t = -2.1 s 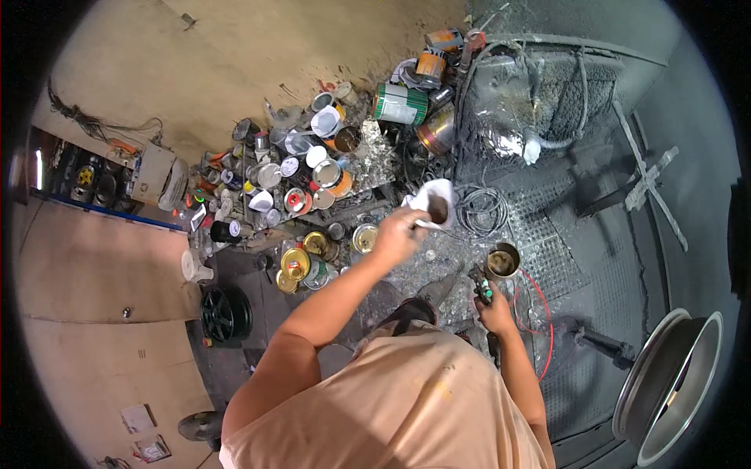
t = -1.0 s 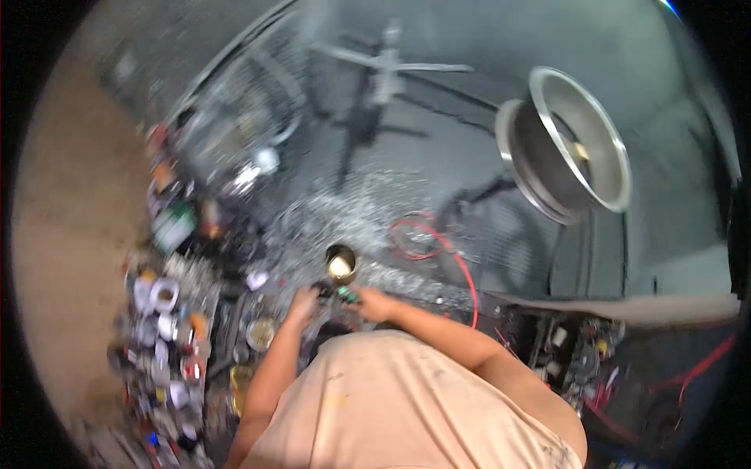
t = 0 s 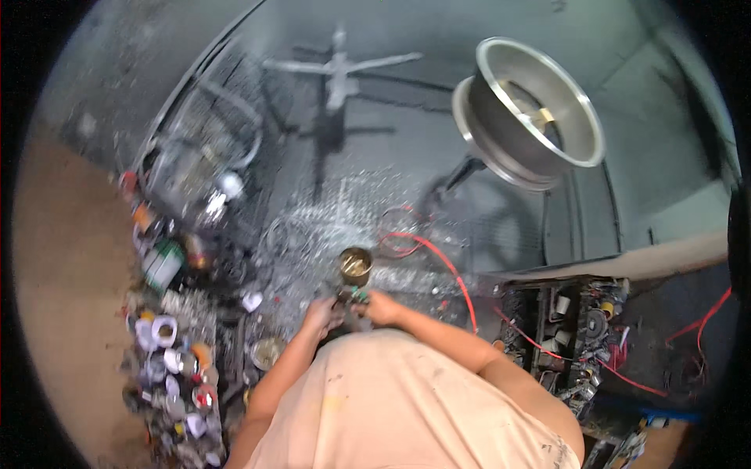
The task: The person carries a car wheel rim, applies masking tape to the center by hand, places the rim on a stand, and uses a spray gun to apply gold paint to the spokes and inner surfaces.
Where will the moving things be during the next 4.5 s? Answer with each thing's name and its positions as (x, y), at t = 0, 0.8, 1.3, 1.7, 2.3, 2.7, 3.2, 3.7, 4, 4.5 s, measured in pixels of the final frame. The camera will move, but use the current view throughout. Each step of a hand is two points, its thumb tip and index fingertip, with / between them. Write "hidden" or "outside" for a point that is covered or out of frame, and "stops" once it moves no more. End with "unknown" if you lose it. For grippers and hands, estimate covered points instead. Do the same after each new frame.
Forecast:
spray gun with metal paint cup: (354, 285) (391, 217) (439, 190) (469, 183) (570, 163) (636, 202) (602, 181) (572, 246) (576, 264) (572, 268)
red air hose: (448, 264) (422, 327) (479, 252) (511, 199) (536, 171) (561, 212) (550, 171) (541, 225) (554, 243) (546, 228)
left hand: (334, 297)/(340, 302) (406, 297)/(410, 287) (447, 272)/(448, 261) (460, 269)/(452, 277) (467, 141)/(465, 135) (535, 160)/(551, 159) (523, 182)/(548, 179) (486, 227)/(485, 234) (494, 186)/(499, 183) (519, 155)/(533, 138)
right hand: (352, 309)/(351, 304) (377, 249)/(380, 256) (432, 226)/(430, 224) (470, 214)/(462, 206) (567, 189)/(555, 177) (617, 208)/(616, 208) (590, 182)/(584, 186) (559, 254)/(555, 248) (564, 273)/(561, 268) (559, 277)/(555, 269)

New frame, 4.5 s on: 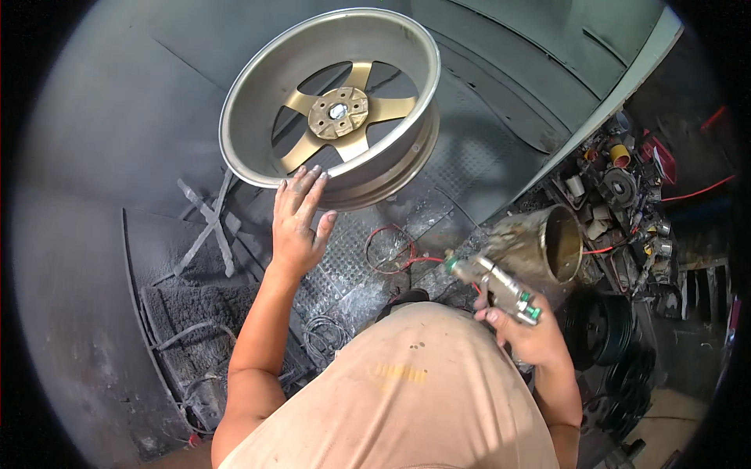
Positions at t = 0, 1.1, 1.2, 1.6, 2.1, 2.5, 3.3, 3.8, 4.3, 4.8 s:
spray gun with metal paint cup: (507, 267) (543, 251) (544, 250) (511, 270) (506, 278) (557, 238) (539, 259) (553, 248) (509, 279) (502, 285)
red air hose: (432, 259) (476, 261) (480, 256) (449, 261) (451, 239) (490, 253) (478, 242) (485, 256) (441, 250) (462, 234)
left hand: (332, 212)/(323, 176) (304, 209)/(299, 182) (298, 208)/(294, 182) (312, 211)/(297, 179) (283, 207)/(278, 179) (256, 195)/(250, 169) (297, 205)/(288, 173) (259, 192)/(254, 167) (311, 201)/(296, 167) (287, 196)/(280, 166)
right hand: (487, 312)/(484, 289) (514, 282)/(518, 265) (514, 282)/(518, 266) (492, 305)/(495, 281) (490, 317)/(489, 297) (529, 268)/(533, 250) (512, 295)/(517, 275) (526, 281)/(532, 260) (490, 318)/(494, 294) (488, 324)/(489, 304)

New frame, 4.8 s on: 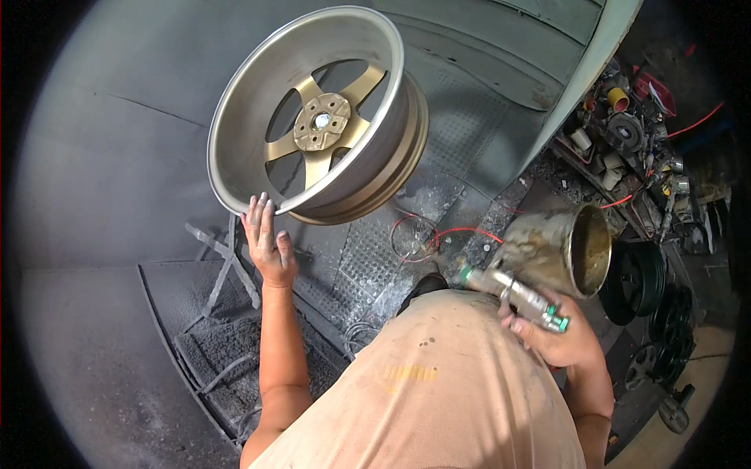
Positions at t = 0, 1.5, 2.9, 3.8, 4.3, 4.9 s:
spray gun with metal paint cup: (522, 276) (536, 265) (560, 246) (551, 252) (575, 229) (562, 245)
red air hose: (469, 230) (457, 242) (487, 248) (469, 230) (506, 246) (500, 251)
left hand: (284, 229)/(270, 200) (264, 224)/(257, 197) (248, 218)/(244, 195) (278, 224)/(268, 194) (240, 223)/(233, 198) (300, 228)/(286, 195)
right hand: (513, 320)/(511, 297) (524, 310)/(524, 284) (541, 290)/(544, 263) (532, 298)/(534, 275) (549, 272)/(551, 251) (542, 285)/(544, 265)

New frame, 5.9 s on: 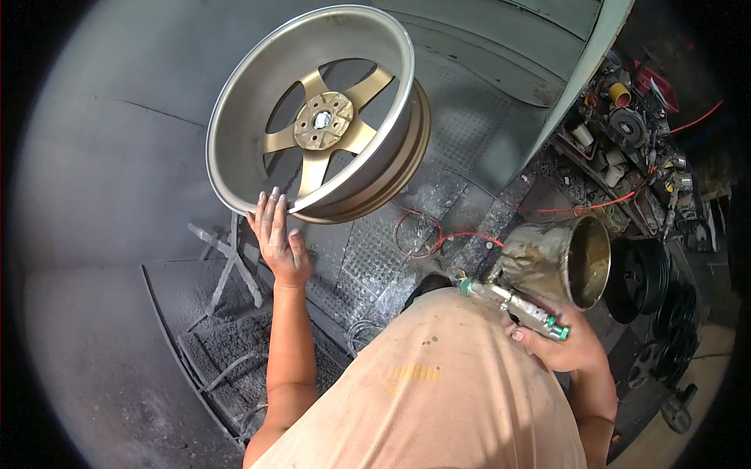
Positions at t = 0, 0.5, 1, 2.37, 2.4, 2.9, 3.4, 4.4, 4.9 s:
spray gun with metal paint cup: (524, 288) (592, 237) (527, 257) (387, 66) (381, 68) (361, 159) (318, 125) (337, 64) (337, 73)
red air hose: (472, 234) (504, 240) (464, 261) (381, 213) (375, 209) (348, 230) (301, 173) (370, 159) (373, 160)
left hand: (297, 228)/(284, 195) (335, 241)/(328, 215) (447, 252)/(446, 240) (280, 224)/(305, 217) (275, 221)/(300, 214) (281, 219)/(302, 211) (363, 264)/(372, 268) (280, 218)/(295, 210) (279, 218)/(295, 211)
right hand: (516, 329)/(514, 302) (566, 270)/(565, 247) (523, 296)/(514, 281) (385, 142)/(389, 104) (383, 136)/(388, 100) (366, 218)/(363, 186) (329, 166)/(319, 143) (333, 105)/(341, 90) (333, 111)/(338, 92)

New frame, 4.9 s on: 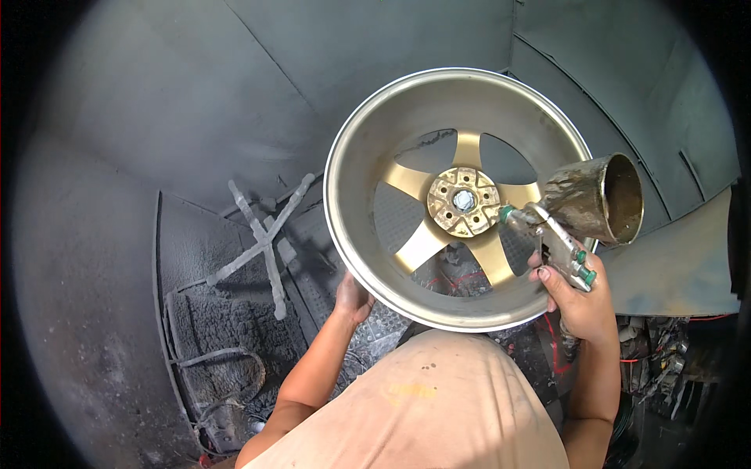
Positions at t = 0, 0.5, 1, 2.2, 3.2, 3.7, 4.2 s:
spray gun with metal paint cup: (559, 225) (544, 240) (564, 241) (573, 240) (578, 240) (577, 247) (564, 250)
red air hose: (548, 340) (551, 340) (549, 335) (550, 336) (560, 333) (566, 338) (574, 355)
left hand: (357, 261)/(374, 258) (358, 262)/(375, 261) (364, 270)/(382, 268) (387, 288)/(397, 284) (404, 304)/(412, 290) (388, 277)/(396, 271) (410, 301)/(414, 290)
right hand: (542, 269)/(540, 235) (530, 285)/(527, 251) (549, 281)/(548, 249) (553, 284)/(552, 255) (560, 280)/(561, 244) (557, 292)/(555, 254) (552, 295)/(545, 263)

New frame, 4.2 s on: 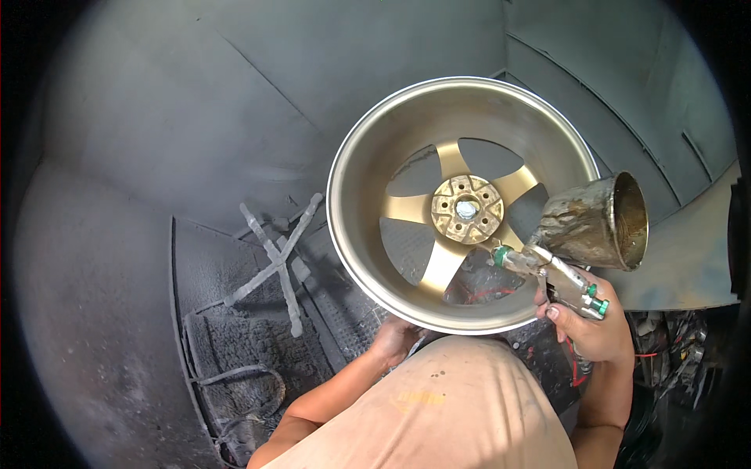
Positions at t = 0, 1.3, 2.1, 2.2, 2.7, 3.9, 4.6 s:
spray gun with metal paint cup: (561, 258) (558, 269) (579, 232) (582, 228) (559, 245) (568, 257) (575, 242)
red air hose: (575, 363) (573, 369) (566, 341) (560, 337) (571, 348) (570, 358) (570, 340)
left hand: (419, 314)/(423, 302) (421, 321)/(426, 308) (390, 287)/(401, 280) (394, 288)/(404, 282) (410, 304)/(422, 301) (394, 290)/(403, 287) (422, 312)/(429, 305)
right hand: (550, 305)/(544, 272) (546, 313)/(543, 272) (557, 279)/(559, 245) (560, 272)/(562, 243) (545, 297)/(542, 257) (554, 307)/(550, 270) (559, 287)/(559, 251)

